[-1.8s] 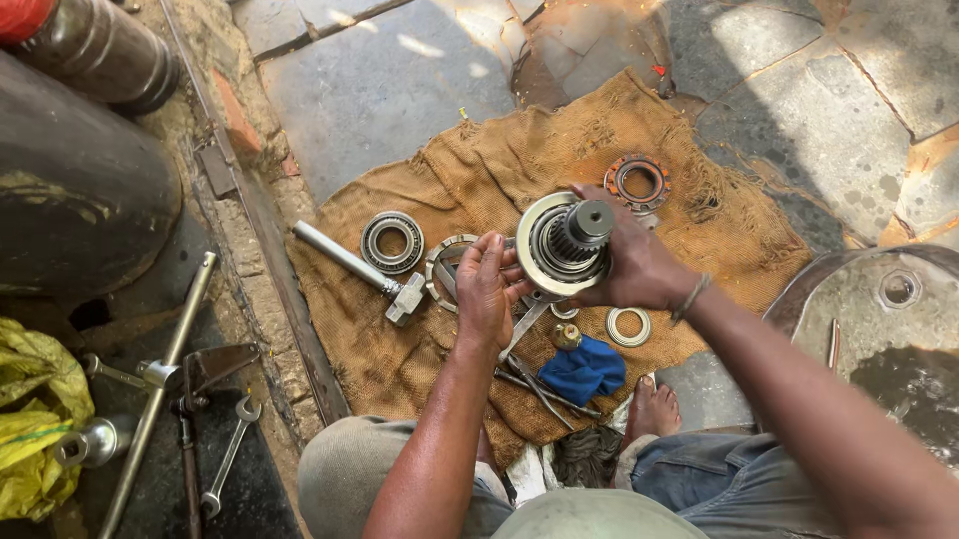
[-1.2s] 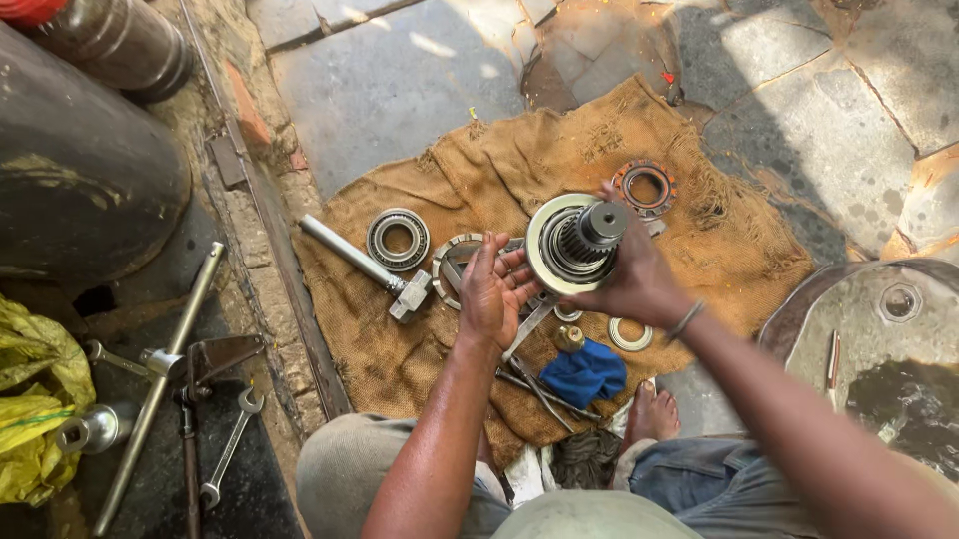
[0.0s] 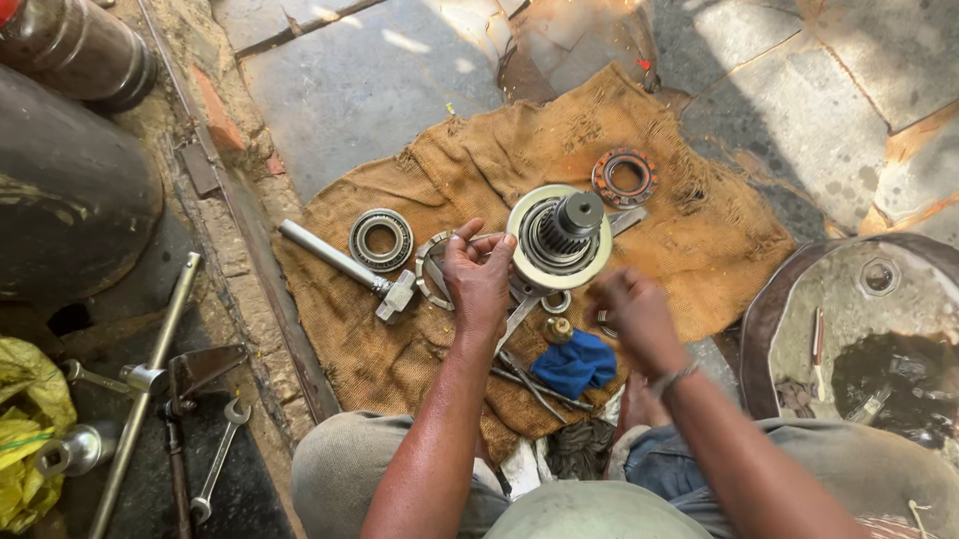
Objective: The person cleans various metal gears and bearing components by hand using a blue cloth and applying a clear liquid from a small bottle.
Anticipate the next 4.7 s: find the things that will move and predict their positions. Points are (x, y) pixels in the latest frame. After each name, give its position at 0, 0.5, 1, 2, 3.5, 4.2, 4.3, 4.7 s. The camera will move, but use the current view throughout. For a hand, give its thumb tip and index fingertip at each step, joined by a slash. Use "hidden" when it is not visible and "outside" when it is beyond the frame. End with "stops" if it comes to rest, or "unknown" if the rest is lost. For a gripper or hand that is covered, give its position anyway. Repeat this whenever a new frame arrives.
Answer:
blue cloth: (575, 364) (575, 364) (574, 351) (567, 360) (561, 397) (577, 377) (580, 394) (610, 399)
left hand: (511, 239)/(482, 222) (510, 241)/(486, 224) (506, 271)/(487, 256) (540, 412)/(531, 383) (549, 413)/(543, 414) (562, 440)/(582, 377) (571, 467)/(578, 412) (606, 471)/(583, 420)
right hand: (601, 274)/(599, 287) (600, 259)/(604, 268) (593, 366)/(594, 336) (564, 376)/(573, 380) (561, 376)/(556, 387) (573, 402)/(579, 403) (571, 435)/(576, 426) (678, 405)/(593, 415)

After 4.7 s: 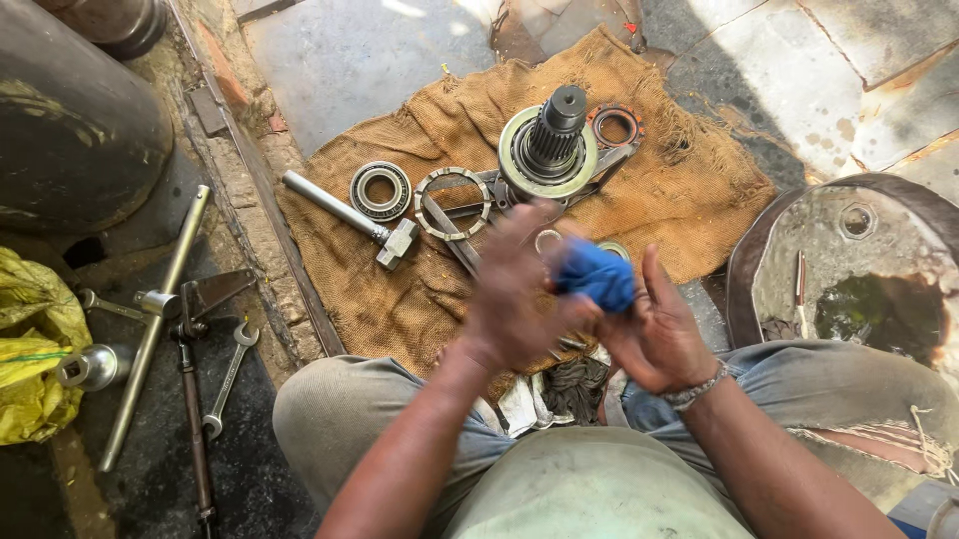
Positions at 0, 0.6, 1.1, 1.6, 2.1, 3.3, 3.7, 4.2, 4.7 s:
blue cloth: (595, 275) (524, 247) (540, 254) (611, 263) (393, 214) (499, 198) stops
notched metal ring: (453, 204) (453, 204) (453, 204) (453, 204) (453, 204) (561, 162) (556, 170) (546, 183) (550, 177)
left hand: (591, 303)/(570, 254) (513, 235)/(529, 218) (536, 244)/(552, 247) (613, 288)/(602, 253) (367, 204)/(370, 193) (502, 183)/(503, 160) (515, 180)/(505, 156) (491, 183)/(475, 162) (529, 213)/(495, 142)
right hand: (652, 252)/(579, 273) (679, 258)/(578, 232) (681, 248)/(562, 218) (616, 316)/(595, 281) (518, 263)/(509, 245) (622, 150)/(603, 146) (605, 158)/(606, 137) (599, 171)/(595, 150) (597, 192)/(598, 129)

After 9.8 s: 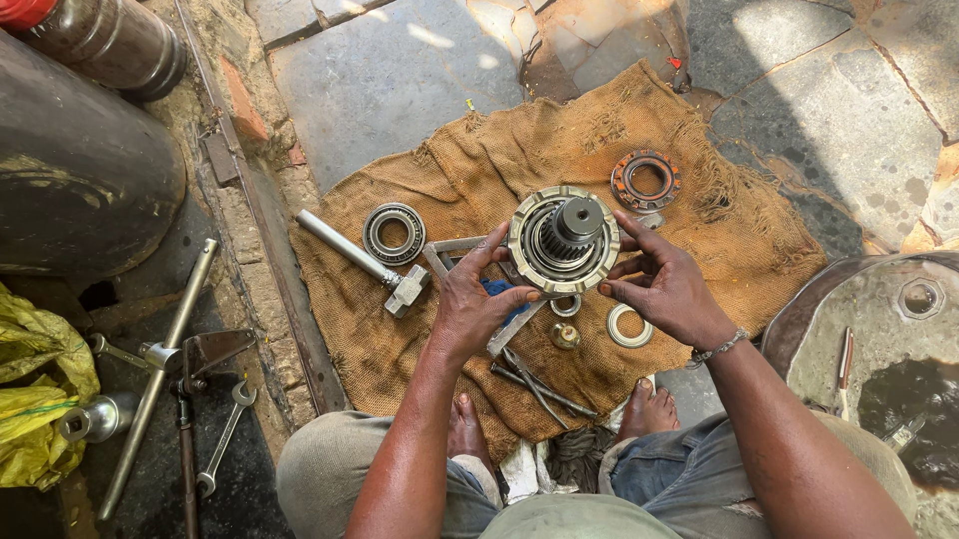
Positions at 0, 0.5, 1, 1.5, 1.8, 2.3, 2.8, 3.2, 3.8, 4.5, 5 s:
right hand: (605, 287)/(615, 209) (606, 287)/(615, 209) (607, 287)/(616, 209) (613, 280)/(631, 202) (588, 278)/(639, 178) (574, 274)/(612, 173) (581, 263)/(630, 161) (574, 268)/(615, 173) (568, 282)/(612, 165) (605, 291)/(613, 204) (604, 292)/(611, 205)

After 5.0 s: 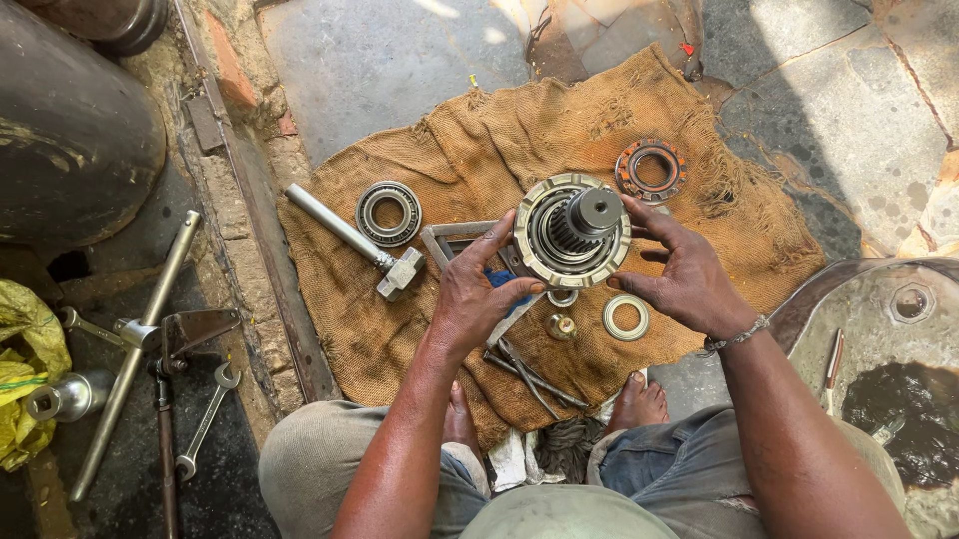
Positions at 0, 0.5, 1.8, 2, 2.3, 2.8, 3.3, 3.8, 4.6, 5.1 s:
left hand: (547, 294)/(512, 211) (549, 293)/(510, 213) (548, 294)/(508, 212) (548, 294)/(510, 211) (548, 294)/(510, 210) (532, 281)/(506, 211) (518, 262)/(508, 222) (508, 248)/(506, 223) (523, 263)/(509, 218) (536, 283)/(510, 215)
right hand: (611, 282)/(624, 193) (610, 282)/(623, 192) (605, 287)/(622, 192) (603, 287)/(622, 191) (602, 289)/(622, 196) (609, 279)/(623, 215) (636, 235)/(624, 220) (639, 235)/(622, 250) (625, 267)/(624, 203) (620, 263)/(623, 199)

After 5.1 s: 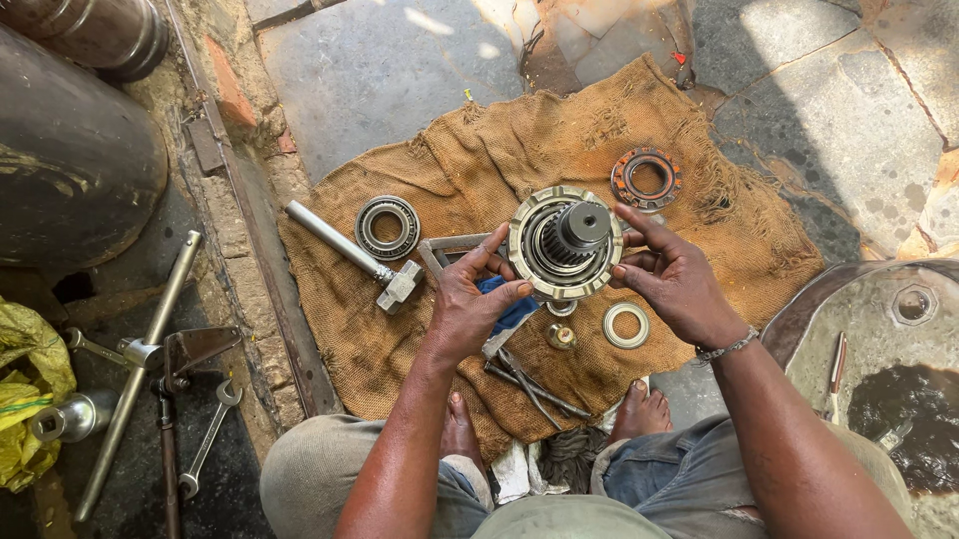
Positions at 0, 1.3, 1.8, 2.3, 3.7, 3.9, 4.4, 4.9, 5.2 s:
right hand: (616, 273)/(618, 209) (617, 274)/(621, 211) (618, 276)/(620, 226) (621, 276)/(624, 231) (620, 279)/(624, 227) stops

